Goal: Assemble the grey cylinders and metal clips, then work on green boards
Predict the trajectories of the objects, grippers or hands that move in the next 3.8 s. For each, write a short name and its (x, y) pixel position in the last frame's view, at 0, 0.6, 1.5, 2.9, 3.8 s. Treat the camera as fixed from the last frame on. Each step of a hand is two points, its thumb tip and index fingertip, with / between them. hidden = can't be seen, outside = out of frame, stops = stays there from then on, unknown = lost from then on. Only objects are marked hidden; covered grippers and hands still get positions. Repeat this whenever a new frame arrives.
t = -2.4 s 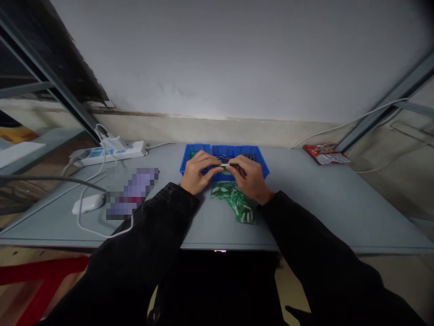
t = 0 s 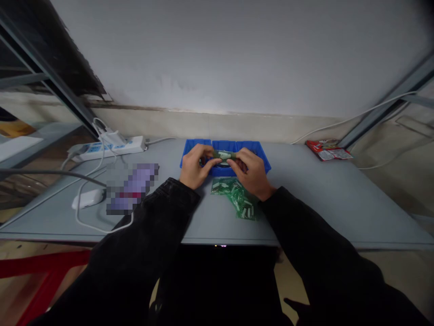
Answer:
right hand: (229, 161)/(231, 165) (231, 159)/(233, 155) (237, 159)/(228, 155) stops

